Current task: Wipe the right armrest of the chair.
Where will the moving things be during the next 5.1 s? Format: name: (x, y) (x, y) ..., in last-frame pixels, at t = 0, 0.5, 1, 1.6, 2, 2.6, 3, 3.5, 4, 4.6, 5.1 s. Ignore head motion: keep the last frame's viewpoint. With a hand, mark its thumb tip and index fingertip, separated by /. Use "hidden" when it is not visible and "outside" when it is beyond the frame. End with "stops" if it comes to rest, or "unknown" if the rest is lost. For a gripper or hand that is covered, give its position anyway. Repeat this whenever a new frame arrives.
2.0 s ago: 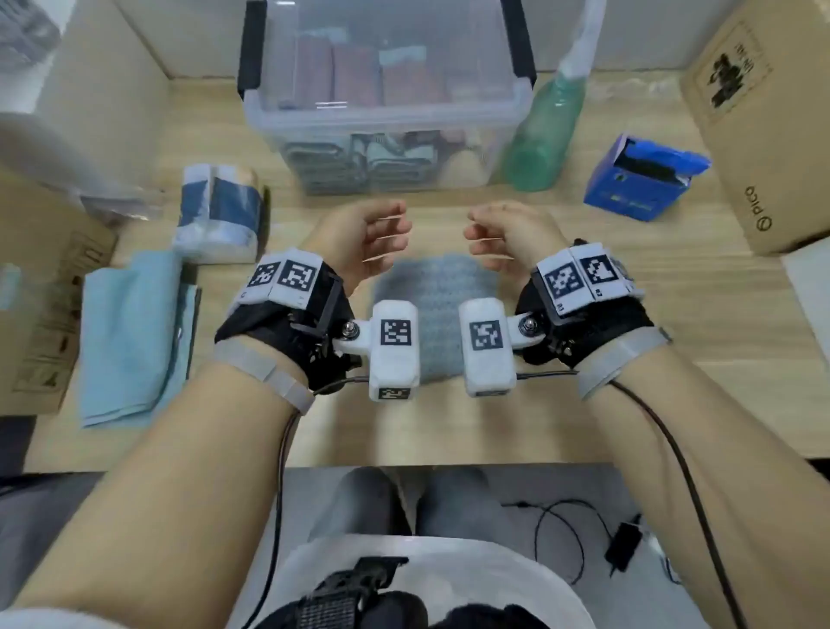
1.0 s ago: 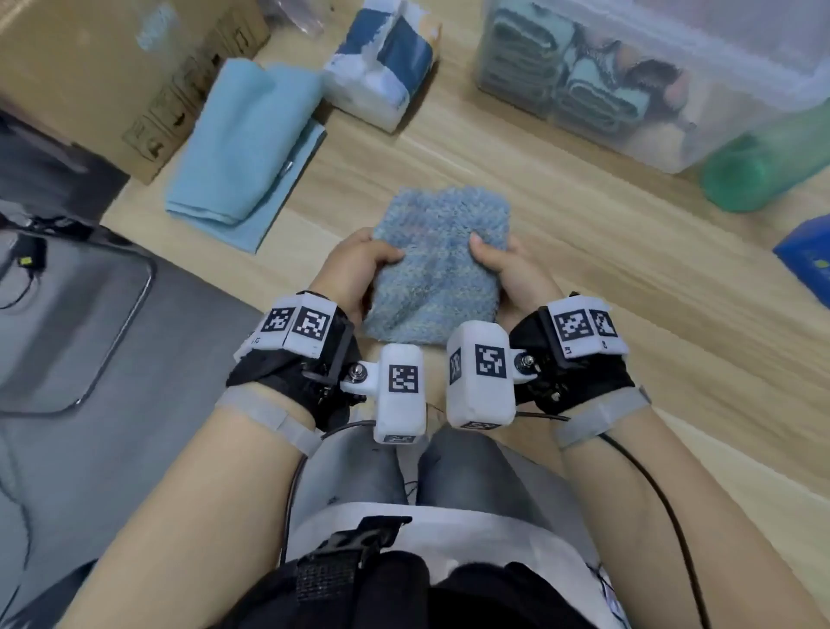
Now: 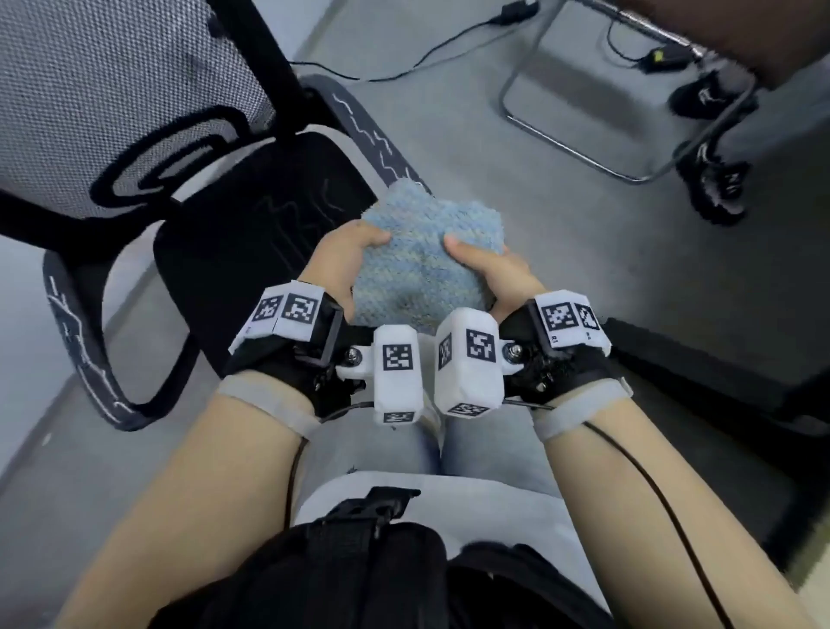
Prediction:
light blue knitted cloth: (423, 255) (385, 149) (368, 136) (369, 142) (357, 122) (367, 123) (350, 104) (366, 133) (380, 146) (383, 155) (382, 148)
left hand: (394, 233)/(393, 236) (342, 189)/(346, 182) (373, 188)/(382, 175) (388, 197)/(390, 190) (393, 192)/(399, 199) (397, 201)/(397, 200) (418, 242)/(417, 230) (424, 237)/(428, 232) (416, 221)/(419, 211) (418, 227)/(420, 219) (423, 248)/(416, 212)
right hand: (439, 245)/(439, 241) (384, 143)/(388, 160) (389, 184)/(388, 180) (394, 179)/(372, 156) (379, 166)/(358, 141) (384, 157)/(370, 137) (361, 137)/(350, 124) (379, 167)/(372, 156) (394, 184)/(384, 167) (400, 194)/(386, 172) (397, 186)/(383, 162)

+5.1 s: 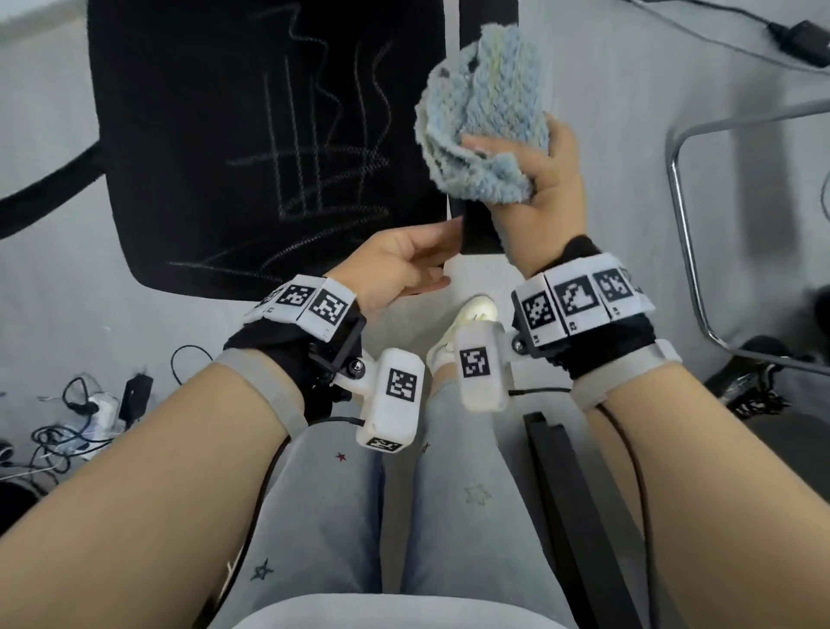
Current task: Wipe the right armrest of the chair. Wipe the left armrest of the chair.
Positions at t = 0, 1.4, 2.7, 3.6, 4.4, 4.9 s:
light blue knitted cloth: (484, 114) (369, 195) outside outside outside outside
left hand: (429, 285)/(463, 228) (272, 240)/(292, 175) outside outside outside outside
right hand: (464, 181)/(474, 128) (364, 160)/(353, 169) outside outside outside outside

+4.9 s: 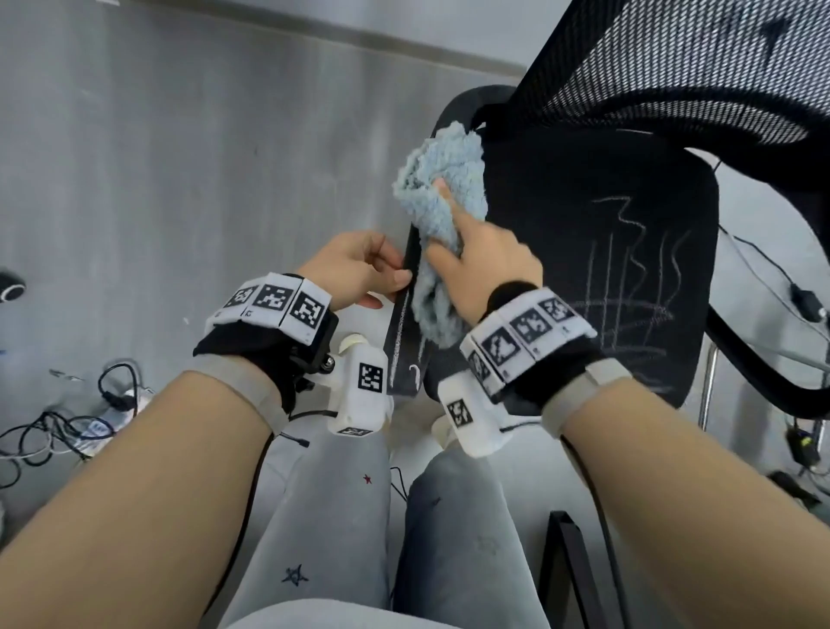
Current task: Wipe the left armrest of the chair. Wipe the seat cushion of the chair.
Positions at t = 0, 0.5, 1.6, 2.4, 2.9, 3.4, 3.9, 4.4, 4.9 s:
light blue knitted cloth: (442, 195) (438, 205) (433, 192) (391, 266) (383, 291) (381, 307) (406, 251) (445, 199) (425, 342)
left hand: (409, 276)/(402, 269) (410, 249)/(408, 241) (372, 258)/(390, 272) (348, 244)/(381, 263) (315, 239)/(393, 261) (316, 246)/(386, 274) (320, 261)/(382, 277) (369, 288)/(390, 300) (338, 317)/(375, 326)
right hand: (427, 237)/(436, 169) (436, 260)/(423, 209) (427, 233)/(419, 183) (388, 320)/(371, 260) (382, 339)/(361, 290) (381, 360)/(361, 308) (401, 317)/(395, 251) (429, 256)/(427, 198) (434, 393)/(421, 347)

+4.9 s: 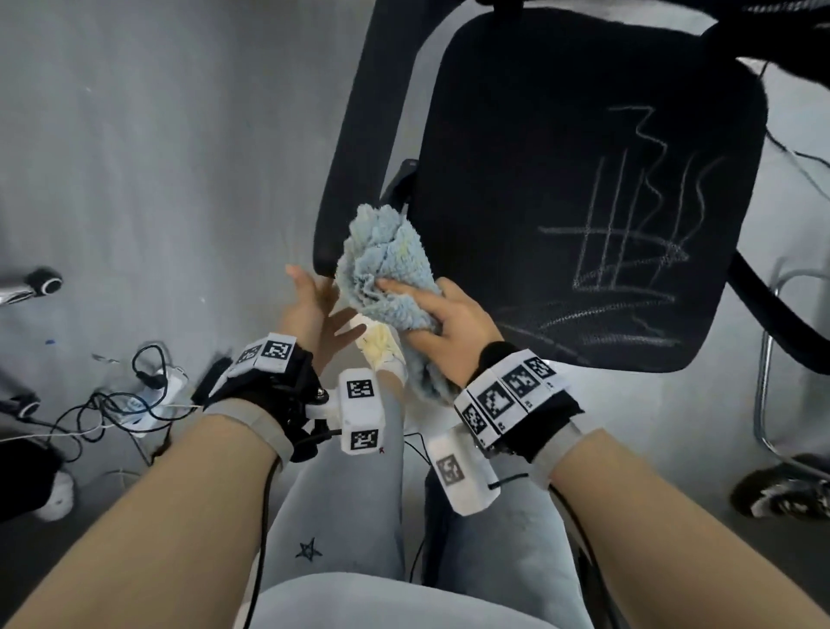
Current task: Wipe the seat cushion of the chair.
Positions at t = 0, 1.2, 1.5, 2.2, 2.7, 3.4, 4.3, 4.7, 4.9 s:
light blue knitted cloth: (385, 270) (604, 222) (576, 261) (610, 187) (571, 197) (598, 168) (571, 140) (563, 151) (678, 92)
left hand: (295, 254)/(349, 269) (545, 290)/(477, 216) (553, 241)/(487, 213) (538, 290)/(472, 216) (544, 291)/(475, 215) (575, 221)/(508, 128) (578, 225)/(503, 135) (577, 215)/(509, 130) (587, 216)/(508, 126)
right hand: (401, 326)/(381, 276) (578, 242)/(597, 197) (566, 291)/(568, 248) (595, 222)/(611, 177) (566, 230)/(579, 181) (586, 202)/(588, 153) (587, 167)/(586, 116) (569, 188)/(567, 130) (656, 137)/(686, 79)

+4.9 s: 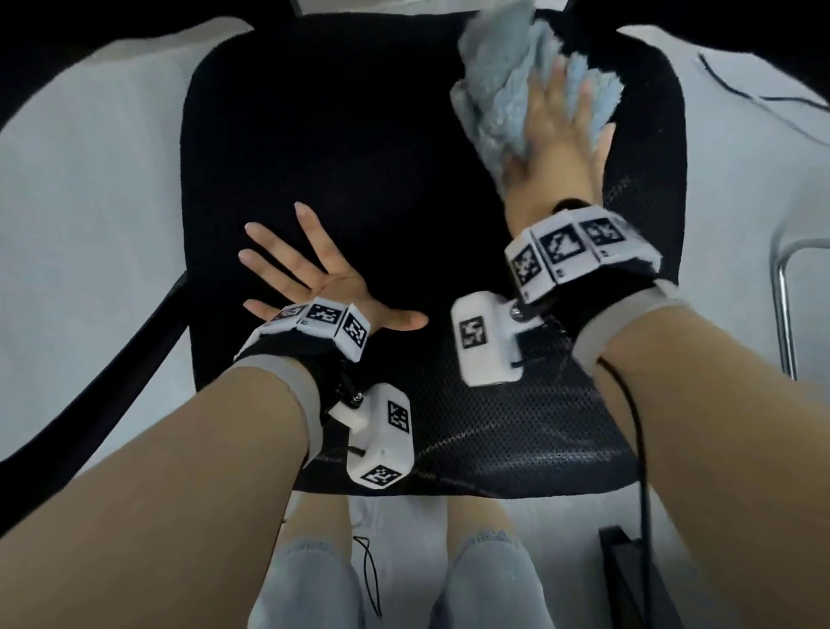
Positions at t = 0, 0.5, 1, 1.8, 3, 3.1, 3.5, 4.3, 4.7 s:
light blue knitted cloth: (525, 93) (516, 110) (472, 150) (514, 324) (607, 153) (608, 157) (552, 365) (564, 225) (544, 228)
left hand: (444, 297)/(294, 198) (432, 308)/(301, 200) (455, 294)/(298, 194) (454, 352)/(393, 202) (469, 358)/(396, 208) (473, 357)/(396, 207) (469, 361)/(405, 206) (515, 361)/(393, 211) (495, 357)/(390, 210)
right hand: (515, 162)/(531, 71) (503, 170)/(513, 85) (477, 202)/(486, 123) (514, 352)/(538, 282) (582, 188)/(641, 125) (575, 197)/(636, 136) (525, 405)/(581, 341) (562, 255)/(563, 182) (551, 263)/(535, 196)

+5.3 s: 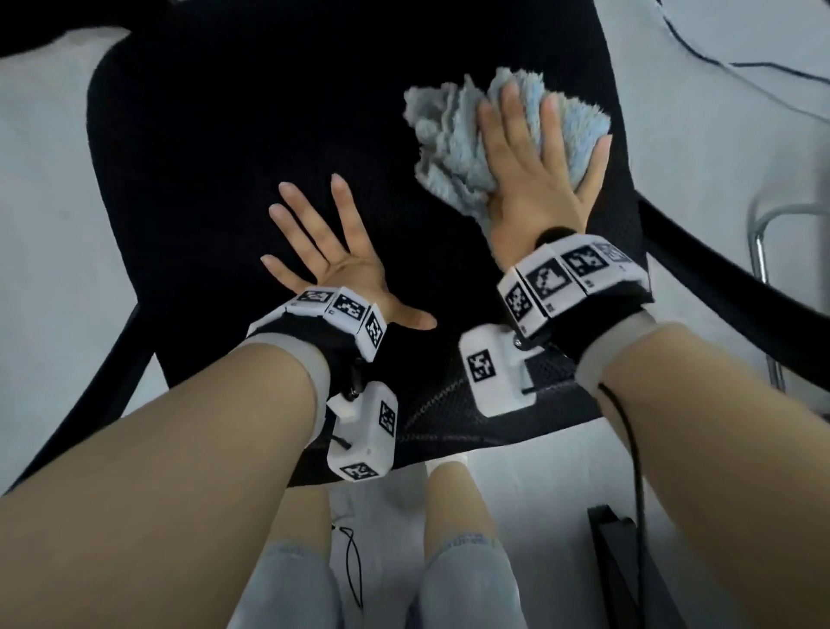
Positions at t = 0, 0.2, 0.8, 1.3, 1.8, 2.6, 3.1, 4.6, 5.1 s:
light blue knitted cloth: (499, 145) (488, 188) (501, 317) (520, 273) (421, 273) (518, 280) (477, 283) (338, 295) (298, 326)
left hand: (453, 306)/(330, 175) (437, 305)/(324, 182) (417, 341)/(340, 189) (327, 426)/(214, 346) (330, 343)/(221, 243) (331, 351)/(225, 259) (325, 350)/(225, 259) (310, 315)/(216, 228) (295, 322)/(210, 226)
right hand: (502, 188)/(486, 97) (485, 232)/(470, 152) (488, 342)/(489, 287) (499, 311)/(501, 246) (417, 319)/(402, 247) (511, 323)/(525, 238) (472, 322)/(490, 248) (353, 347)/(335, 307) (318, 365)/(319, 347)

